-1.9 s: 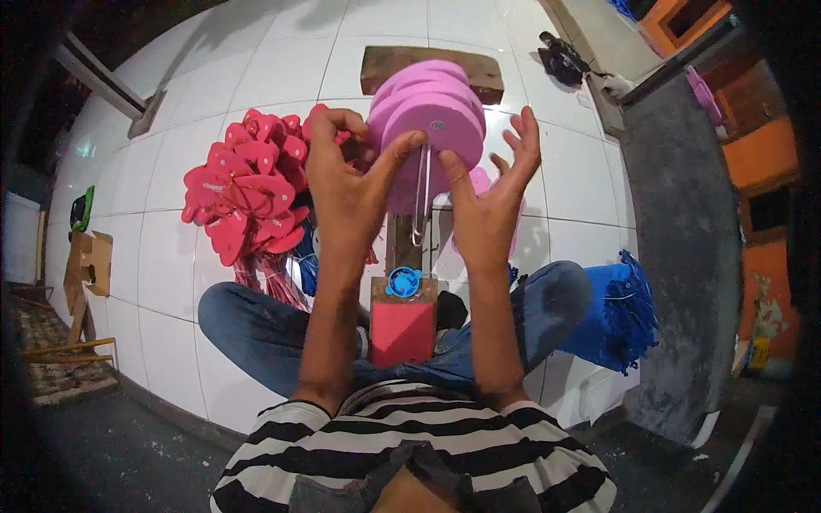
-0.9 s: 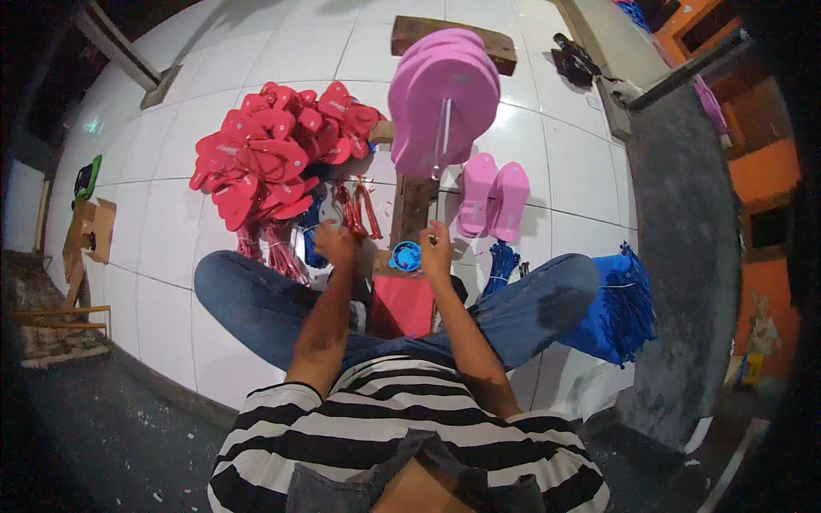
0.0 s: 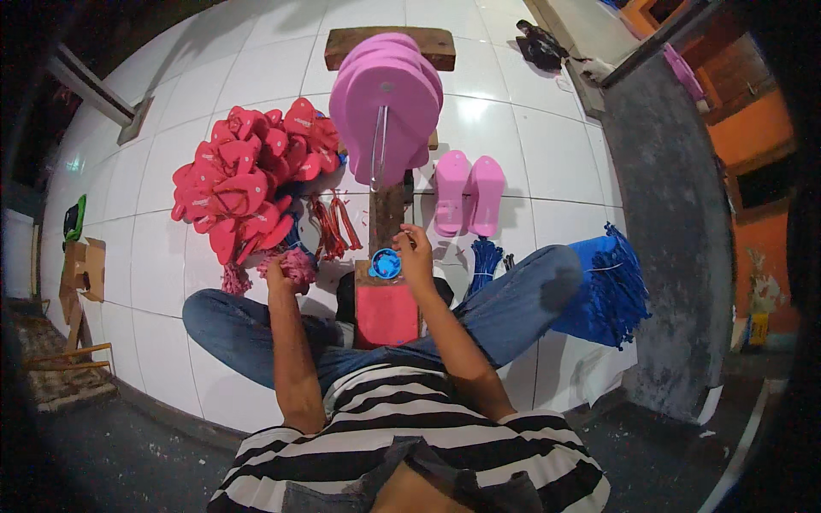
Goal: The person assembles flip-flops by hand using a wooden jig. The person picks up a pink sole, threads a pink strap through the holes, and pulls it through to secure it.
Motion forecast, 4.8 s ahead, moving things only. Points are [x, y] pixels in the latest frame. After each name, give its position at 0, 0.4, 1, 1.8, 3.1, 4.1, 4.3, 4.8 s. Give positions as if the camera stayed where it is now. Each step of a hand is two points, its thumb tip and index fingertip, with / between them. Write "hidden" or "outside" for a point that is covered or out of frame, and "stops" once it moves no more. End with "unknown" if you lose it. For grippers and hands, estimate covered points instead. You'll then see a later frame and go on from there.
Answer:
bundle of pink straps: [295, 267] [280, 277] [343, 244] [350, 265] [338, 266] [330, 212] [337, 200] [346, 212]
white string tie: hidden hidden [348, 241] [359, 265] [355, 261] hidden hidden hidden
left hand: [280, 248]/[289, 247] [284, 267]/[289, 265] [352, 255]/[341, 231] [356, 275]/[356, 249] [331, 266]/[356, 244] [349, 228]/[332, 212] [352, 214]/[330, 198] [347, 234]/[334, 230]
right hand: [400, 235]/[403, 226] [394, 234]/[394, 229] [368, 254]/[365, 232] [374, 270]/[374, 265] [384, 247]/[381, 261] [485, 233]/[489, 240] [456, 261]/[467, 263] [444, 257]/[457, 257]

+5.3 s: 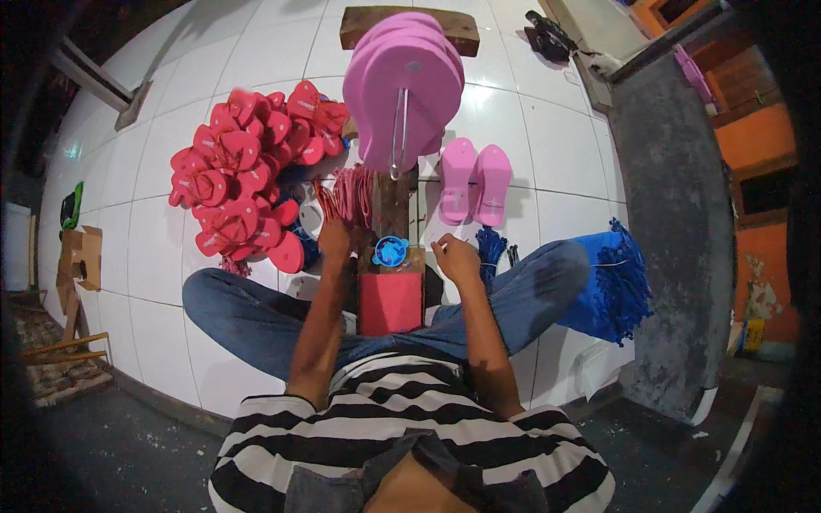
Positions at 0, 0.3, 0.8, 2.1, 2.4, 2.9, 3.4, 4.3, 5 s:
pink flip-flop strap: hidden hidden [320, 181] [276, 167] [333, 254] [373, 251] [412, 308] [381, 328] [393, 307]
pink flip-flop strap: hidden hidden [331, 185] [289, 206] [341, 259] [380, 256] [425, 310] [426, 316] [422, 302]
left hand: [354, 227]/[343, 226] [319, 196]/[310, 193] [301, 179]/[299, 175] [221, 130]/[239, 131] [295, 185]/[310, 192] [337, 180]/[343, 190] [386, 264]/[378, 222] [394, 329]/[394, 313] [412, 311]/[403, 307]
right hand: [434, 244]/[443, 245] [423, 231]/[428, 226] [341, 197]/[363, 176] [318, 261]/[314, 254] [366, 293]/[354, 300] [391, 298]/[387, 301] [423, 290]/[412, 287] [410, 337]/[429, 328] [421, 316]/[425, 316]

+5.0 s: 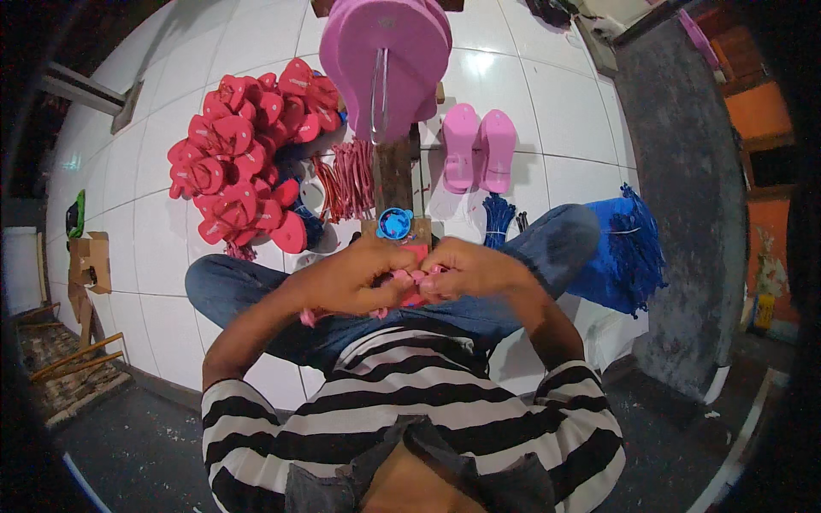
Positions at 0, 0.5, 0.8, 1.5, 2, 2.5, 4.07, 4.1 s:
pink flip-flop strap: [395, 282] [403, 324] [398, 306] [366, 296] [357, 239] [397, 245] [350, 245] [346, 246]
pink flip-flop strap: [426, 276] [441, 306] [444, 309] hidden hidden hidden [432, 301] [446, 299]
left hand: [415, 286]/[406, 282] [404, 319]/[402, 305] [404, 311]/[404, 302] [359, 241]/[360, 261] [319, 202]/[328, 208] [354, 229]/[344, 209] [262, 164]/[283, 171] [265, 167]/[285, 174]
right hand: [425, 291]/[430, 290] [427, 322]/[421, 315] [434, 302]/[446, 299] [341, 144]/[342, 147] [388, 235]/[384, 226] [414, 247]/[413, 241] [384, 273]/[378, 261] [386, 273]/[383, 261]

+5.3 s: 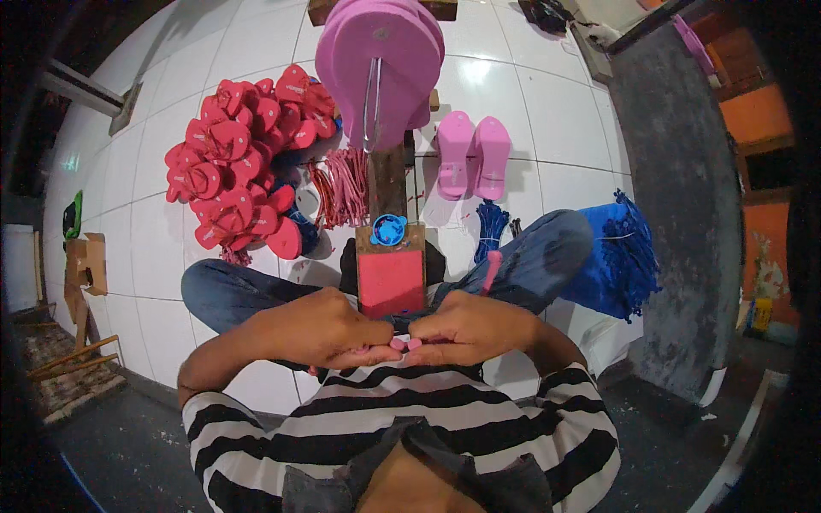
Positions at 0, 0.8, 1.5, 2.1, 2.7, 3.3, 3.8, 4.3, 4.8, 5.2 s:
pink flip-flop strap: [418, 342] [423, 216] [368, 213] [365, 200] [371, 207] [398, 203] [370, 191] [359, 193] [356, 198] [362, 194]
pink flip-flop strap: [393, 344] [404, 289] [411, 308] stops
left hand: [388, 359]/[372, 343] [411, 299]/[410, 271] [330, 184]/[342, 192] [319, 166]/[338, 183] [323, 171]/[359, 169] [383, 198]/[389, 187] [354, 188]/[372, 184] [342, 178]/[358, 161] [333, 184]/[341, 162] [331, 183]/[341, 159]
right hand: [413, 359]/[422, 351] [448, 197]/[433, 201] [443, 239]/[442, 221] [431, 250]/[440, 219] [429, 254]/[439, 232] [437, 251]/[444, 234] [457, 229]/[474, 218] [449, 236]/[462, 228] [439, 235]/[452, 224] [432, 251]/[438, 248]

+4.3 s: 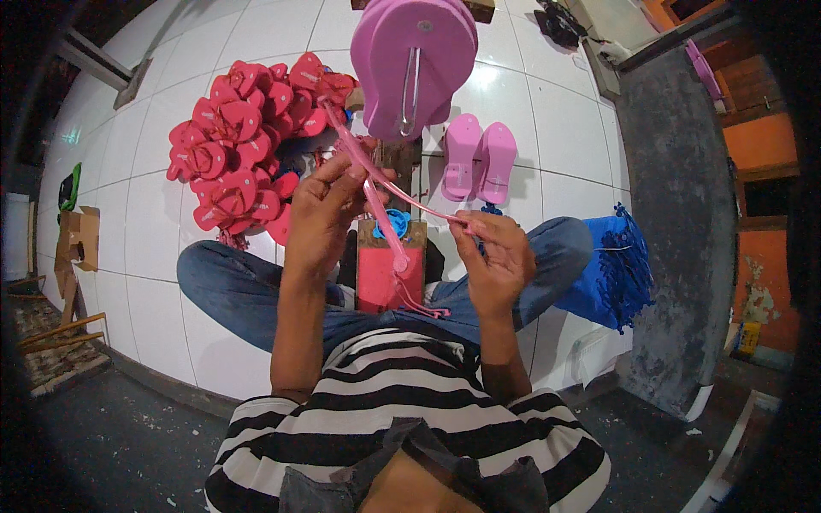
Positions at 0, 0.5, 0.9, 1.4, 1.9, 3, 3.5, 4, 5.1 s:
pink flip-flop strap: [375, 182] [369, 187] [376, 183] [372, 185] [394, 189] [402, 186] [395, 191] [380, 204] [380, 285]
pink flip-flop strap: [416, 304] [416, 304] [416, 304] [416, 304] [416, 304] [416, 304] [416, 304] [409, 300] [389, 203]
left hand: [360, 165]/[375, 151] [351, 169]/[359, 149] [347, 169]/[357, 147] [357, 167]/[368, 145] [374, 168]/[406, 156] [383, 161]/[412, 153] [377, 163]/[404, 151] [375, 228]/[367, 216] [378, 178]/[376, 183]
right hand: [458, 232]/[474, 224] [447, 231]/[462, 220] [441, 246]/[448, 242] [402, 257]/[408, 243] [420, 247]/[433, 230] [435, 245]/[448, 231] [425, 256]/[440, 239] [410, 290]/[422, 281] [415, 238]/[402, 241]

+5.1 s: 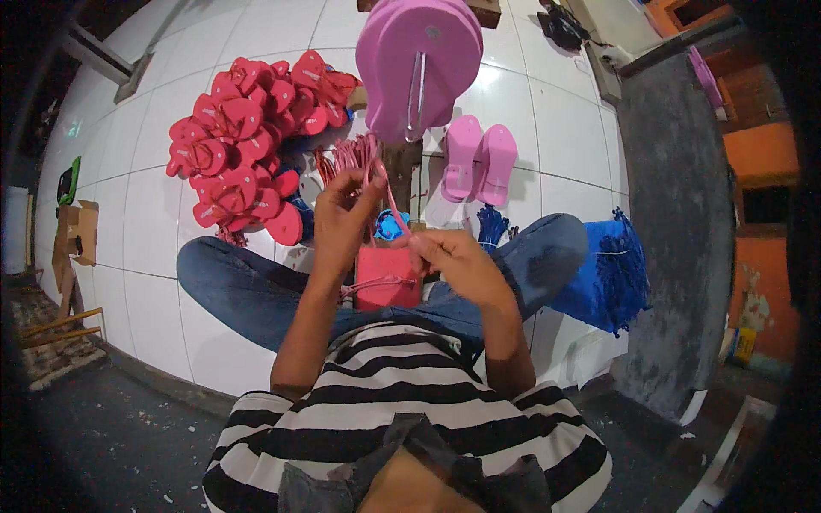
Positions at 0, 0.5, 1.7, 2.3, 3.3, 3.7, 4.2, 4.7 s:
pink flip-flop strap: [389, 205] [386, 202] [428, 168] [559, 234] [443, 177] [406, 367] [414, 250] [379, 208]
pink flip-flop sole: [418, 69] [418, 69] [418, 69] [415, 76] [418, 90] [413, 279] [406, 168] [434, 204]
left hand: [378, 181]/[377, 186] [375, 150]/[372, 155] [415, 198]/[413, 159] [396, 55]/[405, 18] [404, 92]/[402, 61] [399, 248]/[396, 223] [374, 179]/[360, 153] [388, 217]/[378, 179]
right hand: [414, 241]/[402, 243] [407, 209]/[371, 220] [433, 153]/[421, 138] [443, 150]/[435, 117] [439, 76]/[430, 58] [420, 273]/[432, 244] [420, 212]/[394, 227] [433, 206]/[438, 176]

